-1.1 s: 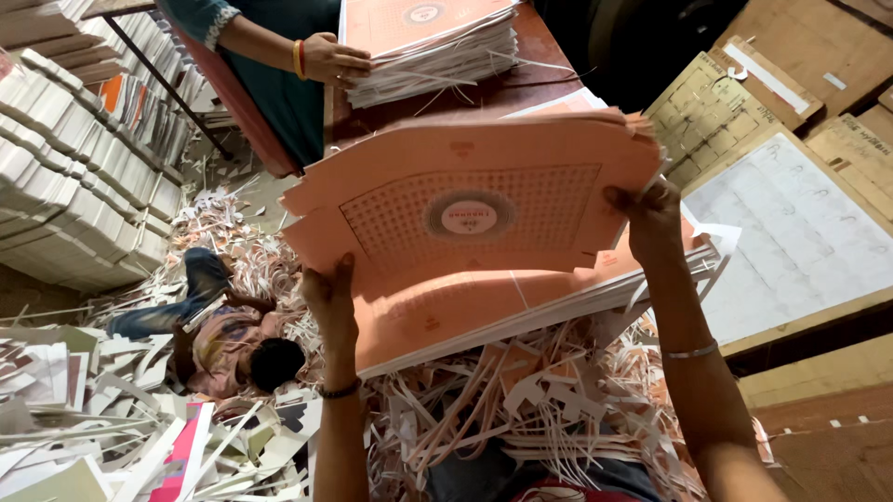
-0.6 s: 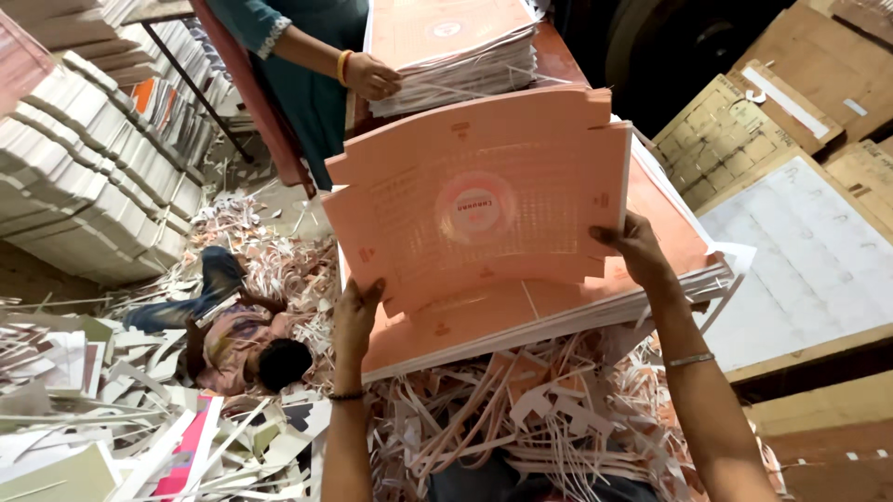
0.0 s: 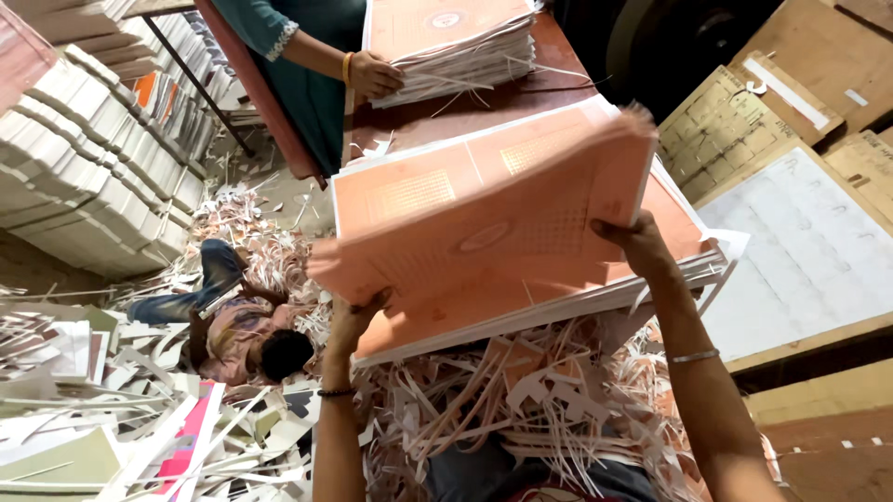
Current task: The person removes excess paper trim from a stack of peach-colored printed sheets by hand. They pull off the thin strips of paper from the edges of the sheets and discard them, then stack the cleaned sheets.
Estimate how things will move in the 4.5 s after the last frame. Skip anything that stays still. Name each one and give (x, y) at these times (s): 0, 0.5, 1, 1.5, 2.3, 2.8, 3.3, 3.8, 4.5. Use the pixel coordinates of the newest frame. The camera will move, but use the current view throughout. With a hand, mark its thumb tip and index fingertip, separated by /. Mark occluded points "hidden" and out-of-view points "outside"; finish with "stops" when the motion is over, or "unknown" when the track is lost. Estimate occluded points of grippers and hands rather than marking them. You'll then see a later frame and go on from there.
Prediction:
bundle of peach die-cut printed sheets: (484, 234) (480, 280) (534, 294) (568, 303) (577, 308) (567, 331) (489, 258) (494, 261) (495, 262)
left hand: (385, 292)/(377, 279) (385, 338)/(391, 333) (526, 400)/(531, 383) (405, 360)/(462, 360) (540, 387)/(549, 378) (385, 275)/(428, 284) (400, 243)/(402, 241) (415, 258)/(419, 241) (407, 268)/(414, 252)
right hand: (596, 225)/(594, 214) (575, 248)/(568, 237) (601, 385)/(573, 369) (656, 388)/(638, 368) (636, 401)/(630, 391) (657, 414)/(652, 391) (583, 245)/(578, 234) (445, 213)/(442, 208) (503, 149)/(500, 150)

